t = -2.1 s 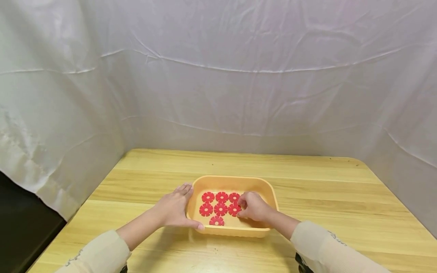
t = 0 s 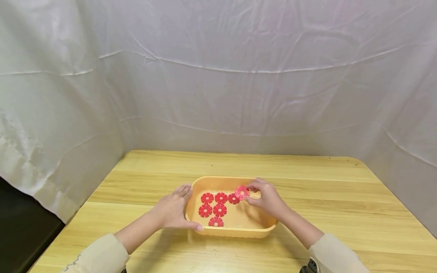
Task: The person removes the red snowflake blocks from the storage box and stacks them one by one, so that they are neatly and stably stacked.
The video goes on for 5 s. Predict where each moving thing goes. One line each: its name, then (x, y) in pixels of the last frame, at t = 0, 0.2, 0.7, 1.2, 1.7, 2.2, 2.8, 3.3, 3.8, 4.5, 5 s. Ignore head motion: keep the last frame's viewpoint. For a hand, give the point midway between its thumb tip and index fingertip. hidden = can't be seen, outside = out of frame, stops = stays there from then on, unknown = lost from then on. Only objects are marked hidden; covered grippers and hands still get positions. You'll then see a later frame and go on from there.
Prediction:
red snowflake block: (242, 193) (246, 193) (254, 192) (264, 191) (274, 193) (285, 195) (294, 201) (294, 208) (294, 211) stops
right hand: (246, 194) (250, 194) (259, 194) (269, 193) (279, 195) (290, 198) (300, 203) (299, 209) (298, 213) (298, 217) (299, 213)

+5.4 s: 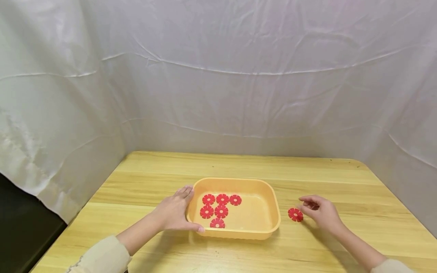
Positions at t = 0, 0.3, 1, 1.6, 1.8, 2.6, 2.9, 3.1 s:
right hand: (299, 203) (292, 195) (279, 187) (264, 183) (260, 184) (242, 187) (239, 187) unknown

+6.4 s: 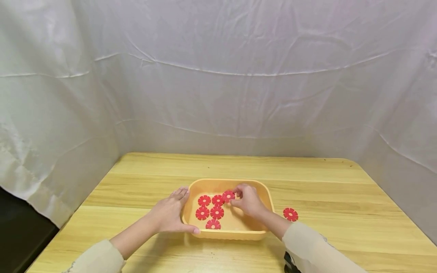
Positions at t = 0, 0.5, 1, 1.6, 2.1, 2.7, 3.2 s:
red snowflake block: (229, 196) (230, 193) (235, 191) (248, 191) (258, 192) (273, 193) (284, 197)
right hand: (232, 198) (235, 195) (239, 194) (253, 194) (263, 194) (277, 196) (288, 200)

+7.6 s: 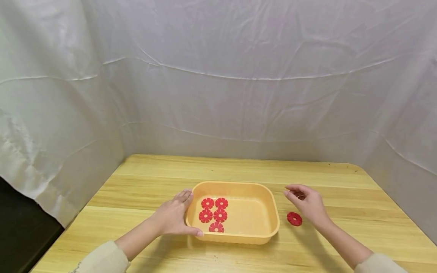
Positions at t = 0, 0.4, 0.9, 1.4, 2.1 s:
right hand: (286, 191) (274, 190) (259, 192) (248, 192) (232, 199)

